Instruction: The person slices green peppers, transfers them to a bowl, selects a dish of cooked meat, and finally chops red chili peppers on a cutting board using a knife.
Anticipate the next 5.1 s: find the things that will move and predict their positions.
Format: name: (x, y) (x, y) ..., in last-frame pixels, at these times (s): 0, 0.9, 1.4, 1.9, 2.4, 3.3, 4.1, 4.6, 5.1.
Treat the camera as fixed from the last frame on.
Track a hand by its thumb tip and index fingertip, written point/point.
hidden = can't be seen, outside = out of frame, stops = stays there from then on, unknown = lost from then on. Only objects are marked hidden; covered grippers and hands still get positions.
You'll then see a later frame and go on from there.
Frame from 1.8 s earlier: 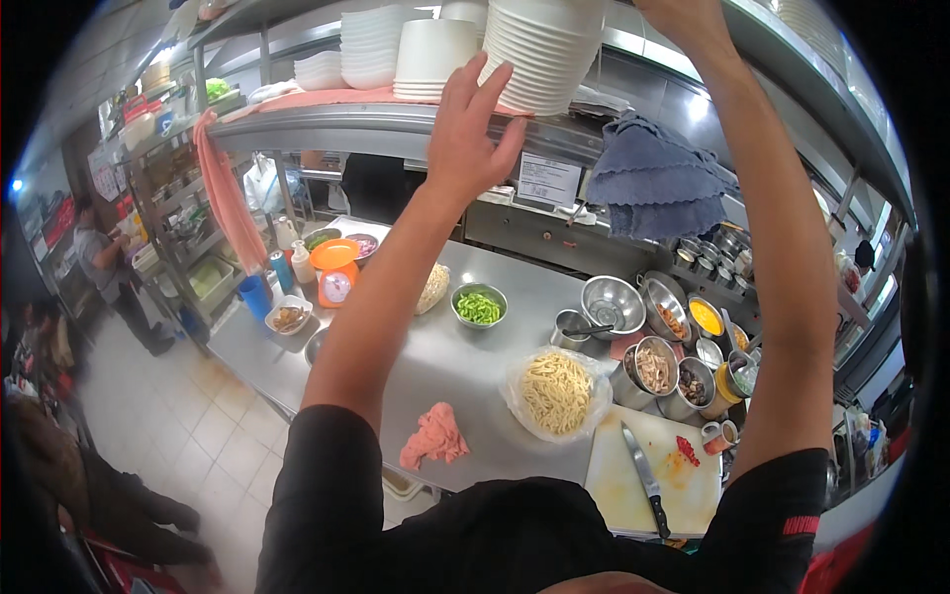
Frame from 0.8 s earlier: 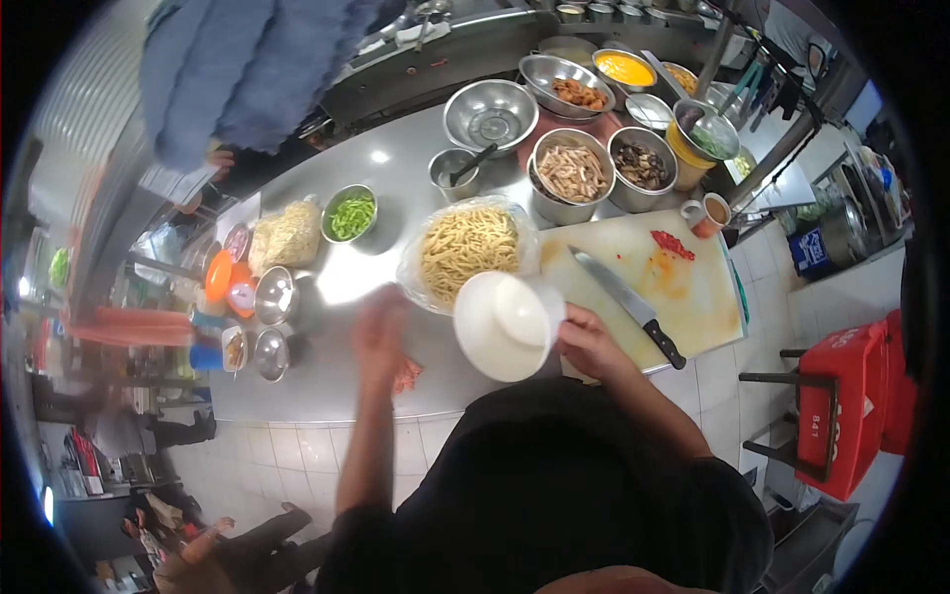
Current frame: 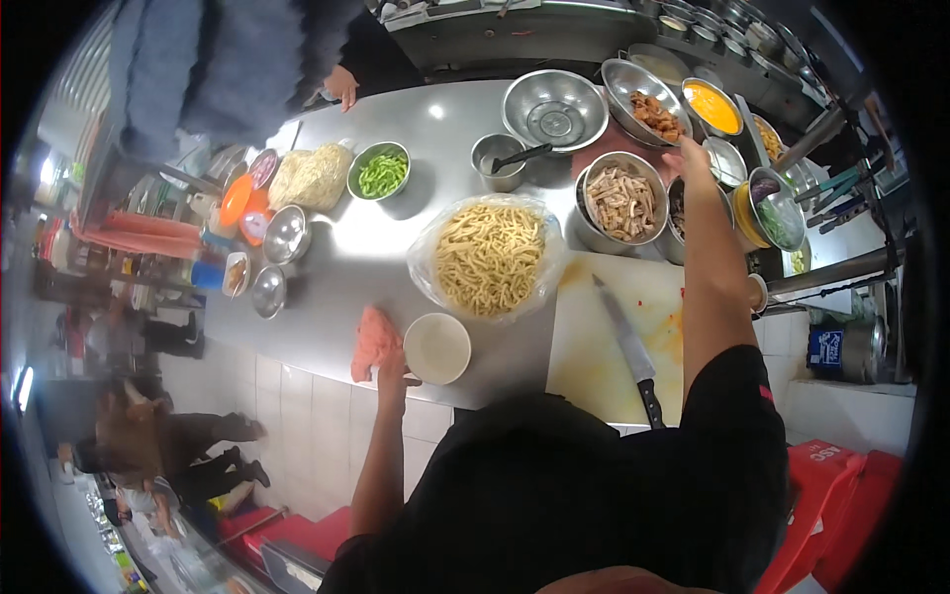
white paper bowl: (436, 347) (436, 347) (436, 347) (436, 347) (444, 346) (452, 346) (447, 347) (455, 341) (468, 338)
perforated steel colander: (646, 102) (652, 73) (581, 123) (471, 241) (425, 286) (670, 108) (653, 104) stops
fried meat pieces: (655, 114) (653, 90) (594, 152) (508, 256) (439, 309) (452, 346) (447, 347) (455, 341) (468, 338)
crumpled pink cloth: (373, 342) (347, 322) stops
left hand: (403, 350)/(408, 344) (359, 318)/(352, 295) (366, 341)/(363, 329) (376, 330)/(384, 315) (381, 327)/(400, 309) (413, 352)/(408, 343) (423, 363)/(421, 369) (431, 354)/(429, 360) (439, 347)/(442, 356)
right hand: (681, 133)/(678, 139) (682, 127)/(681, 123) (620, 177)/(623, 165) (537, 275)/(534, 265) (500, 299)/(496, 276) (685, 161)/(691, 152) unknown

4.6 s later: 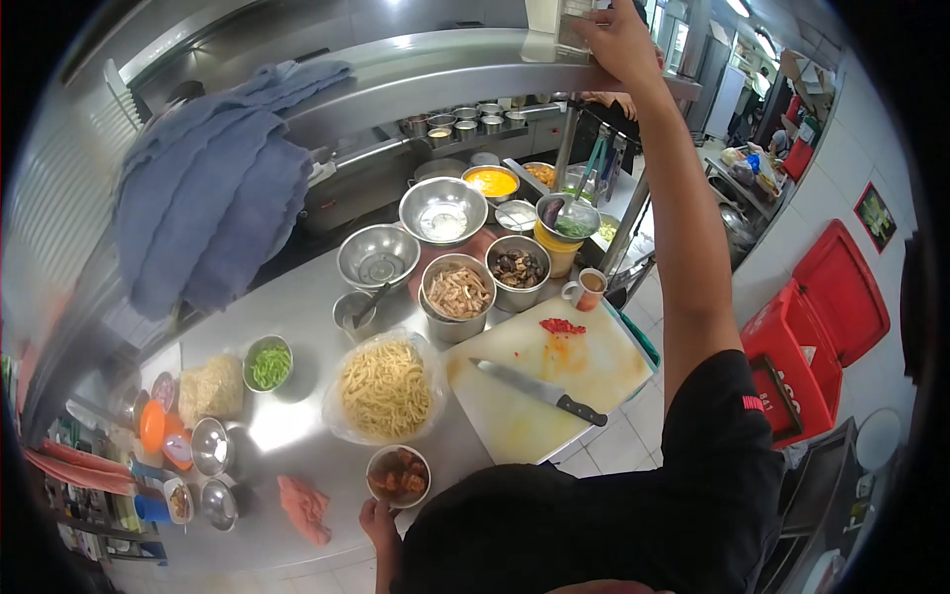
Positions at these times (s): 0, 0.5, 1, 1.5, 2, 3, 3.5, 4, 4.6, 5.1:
white paper bowl: (398, 477) (405, 464) (402, 460) (387, 461) (388, 474) (382, 505) (378, 579) outside outside outside
fried meat pieces: (398, 477) (405, 464) (402, 460) (376, 473) (388, 474) (382, 505) (378, 579) outside outside outside
small metal tongs: hidden hidden (368, 450) (391, 470) (413, 450) hidden hidden hidden hidden hidden
crumpled pink cloth: (304, 508) (304, 508) (304, 508) (304, 508) (304, 508) (304, 508) (304, 508) (356, 498) (244, 553) (164, 557)
left hand: (386, 500)/(387, 506) (388, 485)/(396, 492) (387, 482)/(392, 482) (379, 488)/(384, 490) (373, 495)/(378, 493) (378, 532)/(383, 532) outside outside outside outside
right hand: (575, 24)/outside (598, 183)/(604, 143) (392, 459)/(369, 447) (404, 465)/(383, 454) (422, 442)/(415, 427) unknown

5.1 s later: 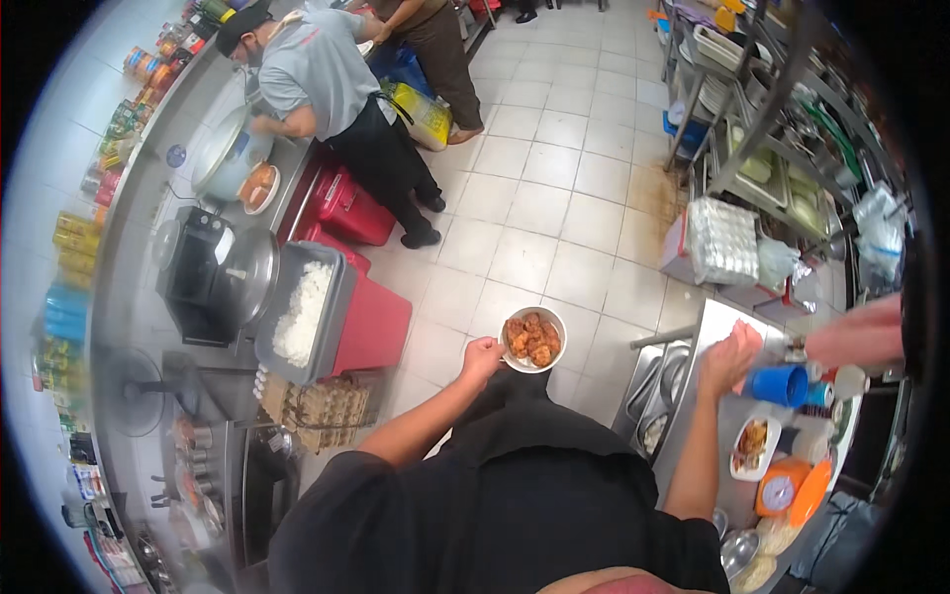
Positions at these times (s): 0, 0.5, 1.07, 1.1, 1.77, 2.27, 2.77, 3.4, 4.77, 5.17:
white paper bowl: (533, 339) (534, 218) (542, 107) (542, 102) (543, 47) (526, 11) outside outside hidden hidden
fried meat pieces: (533, 339) (534, 218) (541, 107) (541, 103) (540, 49) (524, 12) outside hidden hidden hidden
left hand: (505, 346)/(502, 354) (510, 227)/(509, 233) (521, 114)/(516, 118) (521, 112)/(516, 115) (504, 49)/(506, 53) (447, 92)/(449, 94) (445, 106)/(448, 108) (509, 126)/(511, 130) (560, 189)/(566, 191) (539, 204)/(544, 205)
right hand: (732, 340)/(740, 326) (733, 330)/(745, 315) (569, 104)/(567, 107) (566, 99)/(565, 103) (556, 45)/(556, 48) (536, 12)/(536, 15) outside outside/(430, 1) (471, 131)/(468, 135) (433, 188)/(434, 189)

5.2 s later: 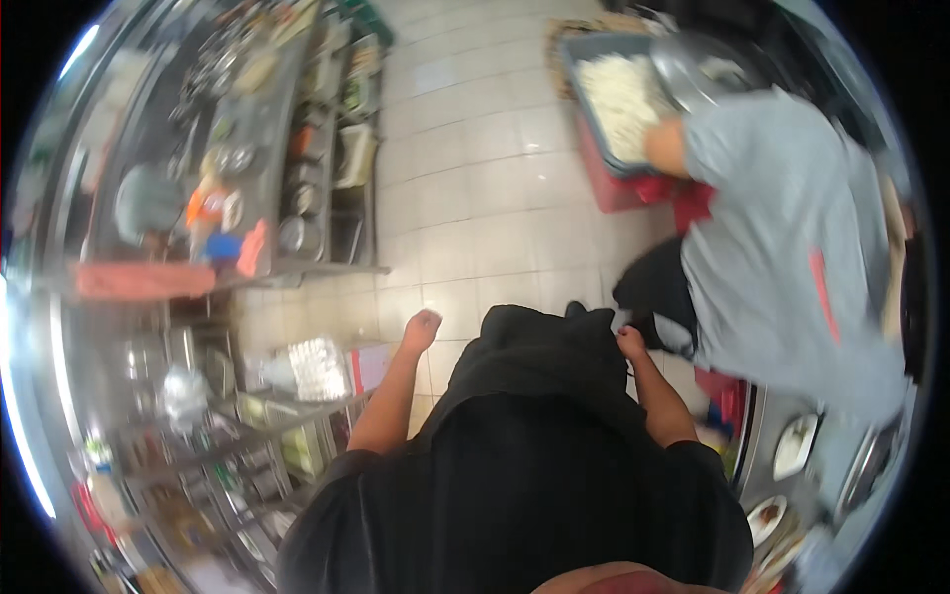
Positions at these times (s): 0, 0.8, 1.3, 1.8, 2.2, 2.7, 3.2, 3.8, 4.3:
left hand: (437, 317)/(437, 321) (404, 237)/(406, 242) (390, 204)/(388, 209) (368, 123)/(371, 128) (354, 69)/(356, 73) (339, 52)/(340, 54) (316, 34)/(316, 35) (299, 43)/(298, 44) (302, 39)/(300, 41)
right hand: (617, 334)/(618, 334) (605, 228)/(608, 232) (531, 126)/(530, 130) (470, 47)/(473, 49) (514, 47)/(519, 50) (447, 20)/(450, 23) outside outside (311, 9)/(311, 10)

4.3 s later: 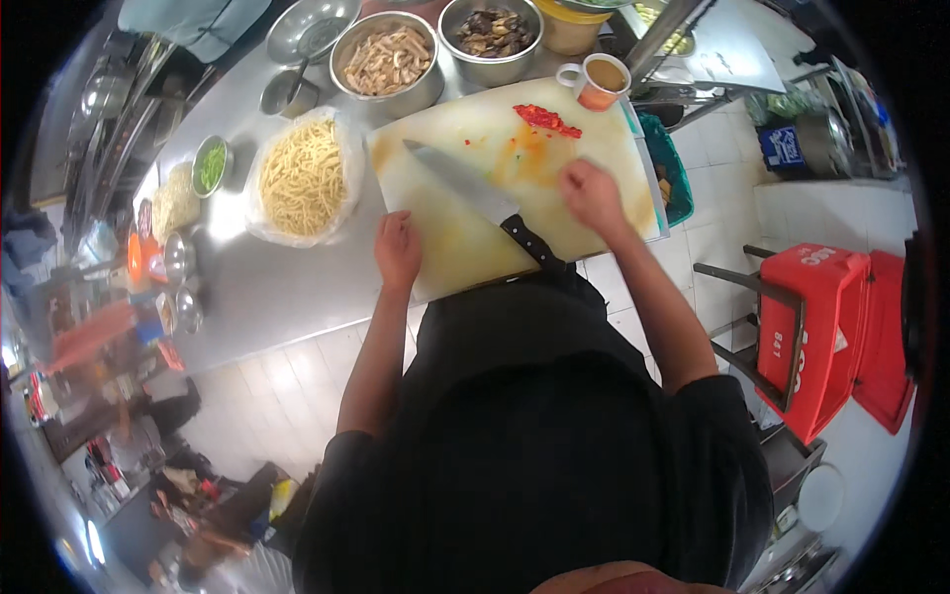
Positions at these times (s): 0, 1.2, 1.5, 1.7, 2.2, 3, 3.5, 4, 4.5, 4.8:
black-handled chef's knife: (488, 202) (612, 218) (618, 212) (597, 214) (597, 217) (578, 236) (598, 190) (599, 203) (580, 218) (604, 184)
right hand: (559, 181)/(560, 176) (613, 286)/(618, 258) (620, 278)/(625, 251) (605, 278)/(609, 251) (610, 285)/(612, 258) (602, 302)/(599, 274) (617, 253)/(616, 229) (618, 266)/(617, 241) (604, 278)/(601, 252) (621, 248)/(619, 223)

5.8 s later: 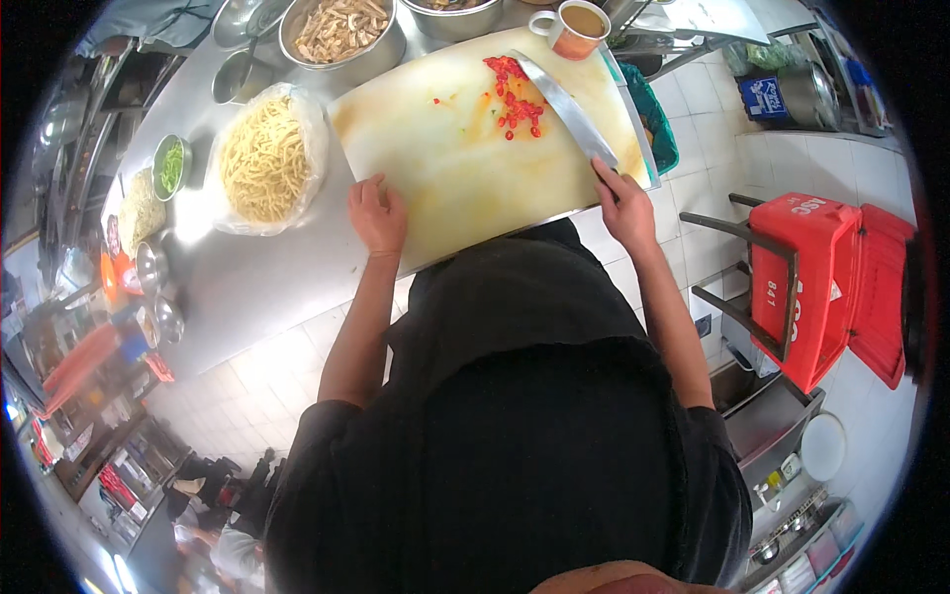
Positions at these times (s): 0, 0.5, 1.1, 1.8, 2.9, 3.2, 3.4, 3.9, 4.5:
black-handled chef's knife: (574, 120) (583, 138) (550, 118) (561, 133) (552, 140) (532, 169) (511, 179) (526, 163) (512, 171)
right hand: (601, 185)/(597, 161) (604, 201)/(601, 177) (584, 180)/(579, 158) (588, 195)/(584, 170) (577, 202)/(574, 179) (573, 232)/(569, 205) (562, 234)/(549, 215) (566, 215)/(554, 201) (542, 203)/(528, 192)

